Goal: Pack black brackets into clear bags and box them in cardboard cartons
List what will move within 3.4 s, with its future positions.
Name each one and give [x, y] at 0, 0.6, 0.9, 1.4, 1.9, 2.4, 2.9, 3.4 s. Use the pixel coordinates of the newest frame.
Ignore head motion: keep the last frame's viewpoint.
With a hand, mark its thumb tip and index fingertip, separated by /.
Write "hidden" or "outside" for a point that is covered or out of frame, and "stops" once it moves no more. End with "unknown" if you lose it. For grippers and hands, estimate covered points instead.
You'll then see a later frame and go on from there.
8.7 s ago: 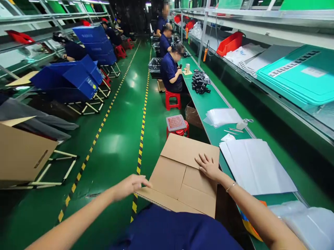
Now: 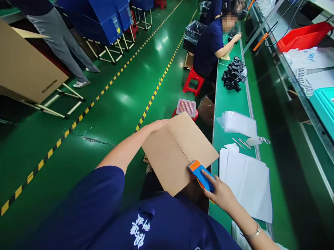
blue and orange tape dispenser: [202, 176] [206, 185] [226, 220] [205, 190] [217, 222] [187, 226] [181, 234] [181, 210]
left hand: [166, 121]/[170, 120] [201, 155]/[206, 150] [204, 174]/[212, 168] [202, 196]/[202, 192] [217, 206]/[214, 202] [212, 210]/[202, 201] [234, 166]/[230, 165] [222, 158]/[217, 155]
right hand: [205, 187]/[202, 170] [209, 200]/[206, 179] [233, 240]/[226, 213] [205, 201]/[204, 188] [216, 229]/[222, 220] [174, 227]/[194, 229] [171, 233]/[191, 233] [171, 212]/[187, 211]

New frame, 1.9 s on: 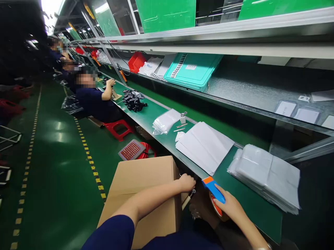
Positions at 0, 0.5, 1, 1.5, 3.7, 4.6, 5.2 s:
brown cardboard carton: [142, 198] [142, 198] [142, 198] [144, 198] [113, 208] [120, 199] [132, 199]
blue and orange tape dispenser: [214, 192] outside outside [173, 245] outside [37, 247] outside
left hand: [202, 185]/[200, 186] [186, 206]/[180, 209] [179, 151]/[179, 152] [173, 155]/[171, 156] [100, 185]/[109, 180] [121, 163]/[123, 158] [123, 169]/[126, 165]
right hand: [218, 198]/[216, 185] outside/[190, 241] outside/[195, 246] outside/[181, 234] outside outside/[58, 243] outside

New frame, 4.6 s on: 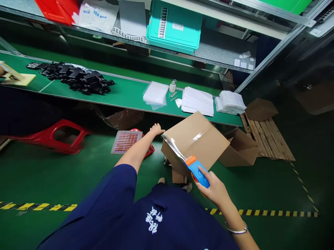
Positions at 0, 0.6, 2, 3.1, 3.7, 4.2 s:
brown cardboard carton: [194, 142] [201, 141] [207, 140] [221, 133] stops
blue and orange tape dispenser: [197, 172] [222, 208] [230, 120] [227, 117] stops
left hand: [168, 129]/[163, 128] [174, 132]/[169, 131] [206, 150]/[206, 143] [206, 114]/[203, 114] [207, 125]/[202, 120] [209, 127]/[205, 121]
right hand: [199, 182]/[199, 167] [232, 224]/[224, 202] [236, 123]/[234, 119] [230, 140]/[224, 140] [213, 118]/[204, 117] [210, 112]/[202, 115]

